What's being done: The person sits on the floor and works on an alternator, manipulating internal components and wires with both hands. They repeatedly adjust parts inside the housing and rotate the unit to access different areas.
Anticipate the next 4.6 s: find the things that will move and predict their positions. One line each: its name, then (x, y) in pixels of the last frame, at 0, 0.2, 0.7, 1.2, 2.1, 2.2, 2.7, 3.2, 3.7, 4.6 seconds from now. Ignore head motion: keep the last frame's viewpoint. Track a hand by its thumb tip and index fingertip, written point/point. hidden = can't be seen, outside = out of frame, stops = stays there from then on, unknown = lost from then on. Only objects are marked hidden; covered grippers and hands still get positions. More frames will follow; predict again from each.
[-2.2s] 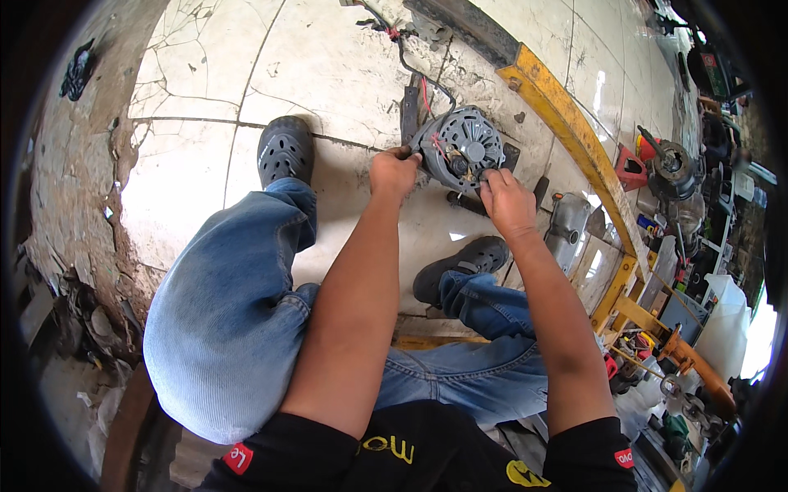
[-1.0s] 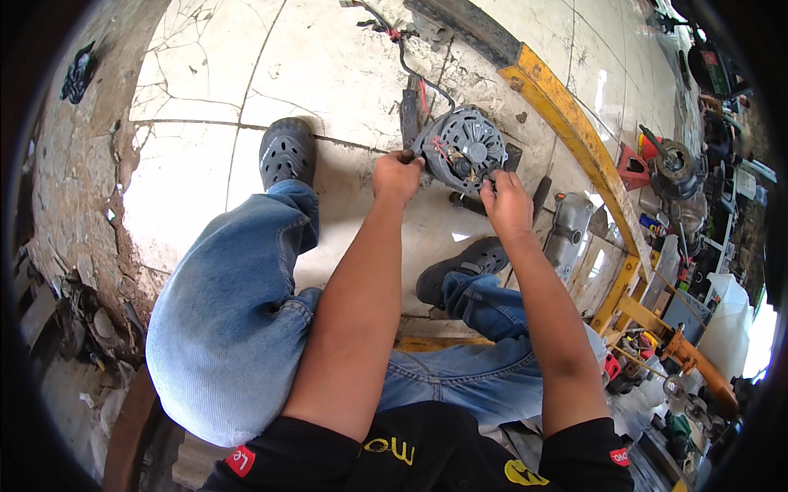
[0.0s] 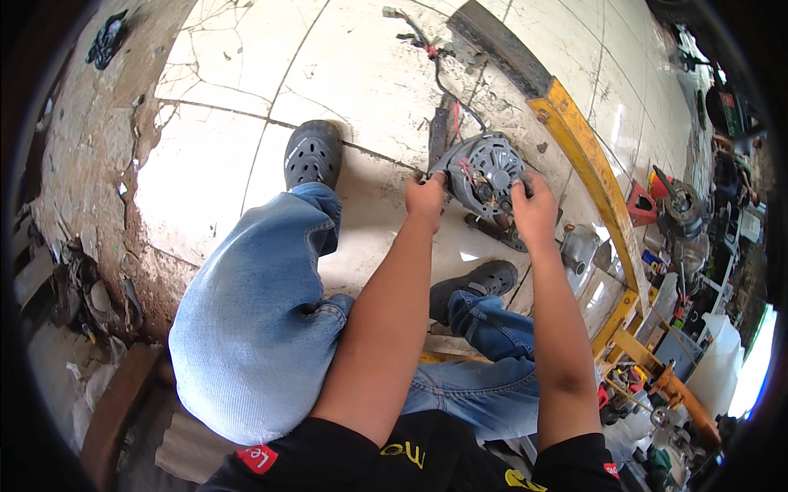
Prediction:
grey metal alternator with wiring: (483, 173) (478, 174) (489, 178) (483, 177) (473, 174) (472, 171) (454, 152) (462, 154) (464, 152) (488, 171)
left hand: (442, 172)/(428, 175) (441, 171)/(440, 185) (446, 174)/(437, 182) (437, 159)/(428, 165) (445, 163)/(423, 157) (443, 160)/(420, 154) (431, 158)/(402, 145) (442, 166)/(412, 142) (452, 184)/(429, 153) (453, 195)/(455, 171)
right hand: (517, 182)/(521, 175) (492, 140)/(504, 130) (521, 133)/(520, 138) (521, 175)/(510, 173) (513, 182)/(500, 178) (511, 180)/(498, 175) (499, 148)/(486, 145) (504, 152)/(498, 146) (471, 97)/(475, 94) (530, 170)/(532, 157)

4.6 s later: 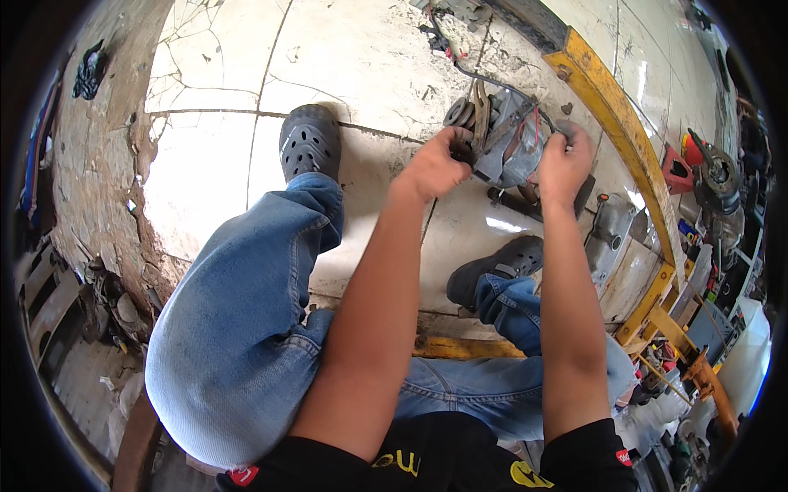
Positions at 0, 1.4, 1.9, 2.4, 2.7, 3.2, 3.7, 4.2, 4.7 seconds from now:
left hand: (471, 169)/(471, 142) (459, 154)/(450, 159) (458, 152)/(454, 166) (454, 153)/(450, 168) (456, 145)/(455, 162) (451, 141)/(444, 148) (454, 136)/(440, 144) (484, 128)/(459, 129) (489, 124)/(479, 120)
right hand: (556, 136)/(558, 121) (498, 175)/(492, 170) (495, 175)/(487, 171) (495, 171)/(490, 180) (499, 168)/(490, 169) (501, 166)/(494, 171) (500, 165)/(494, 170) (514, 163)/(521, 158) (508, 121)/(509, 115)

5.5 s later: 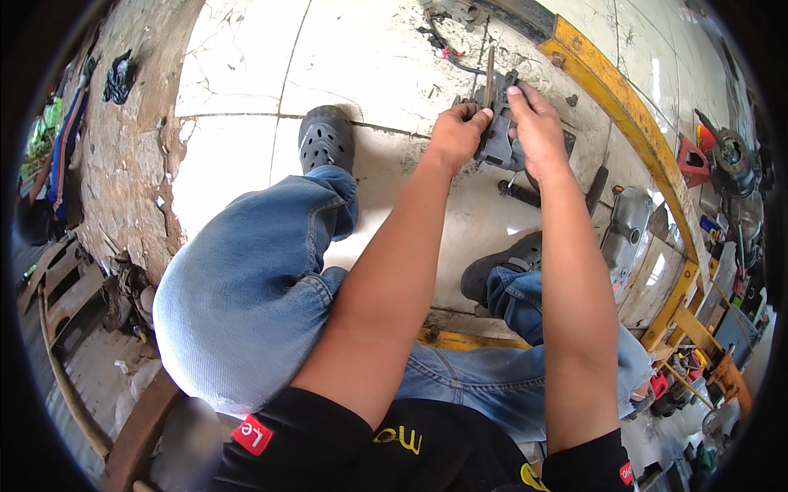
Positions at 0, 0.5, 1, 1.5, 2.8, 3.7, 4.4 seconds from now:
grey metal alternator with wiring: (504, 123) (509, 123) (503, 118) (496, 121) (501, 129) (482, 150) (486, 127)
left hand: (492, 111)/(484, 110) (489, 118)/(488, 122) (478, 121)/(479, 123) (488, 172)/(481, 156) (456, 112)/(439, 100) (438, 114)/(423, 122) (443, 103)/(436, 116)
right hand: (508, 85)/(511, 81) (515, 82)/(516, 86) (513, 50)/(508, 61) (525, 56)/(511, 69) (535, 153)/(524, 148) (520, 139)/(518, 143) (526, 108)/(522, 123)

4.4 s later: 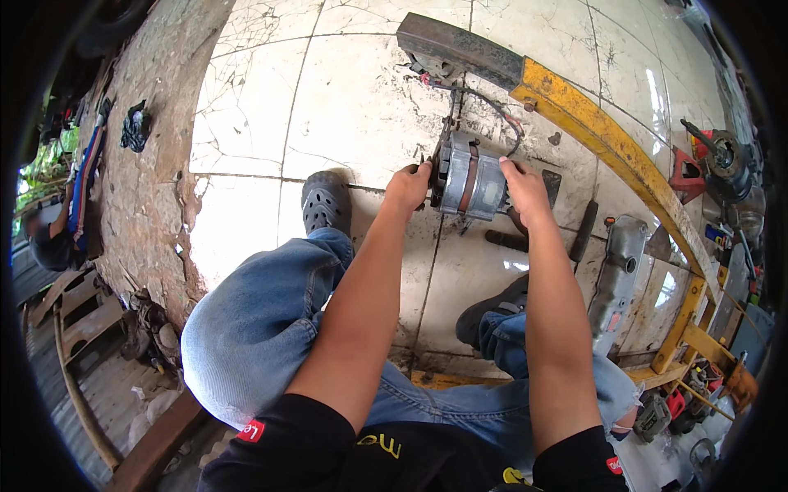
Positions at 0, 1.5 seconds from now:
right hand: (506, 158)/(506, 171) (510, 186)/(512, 173)

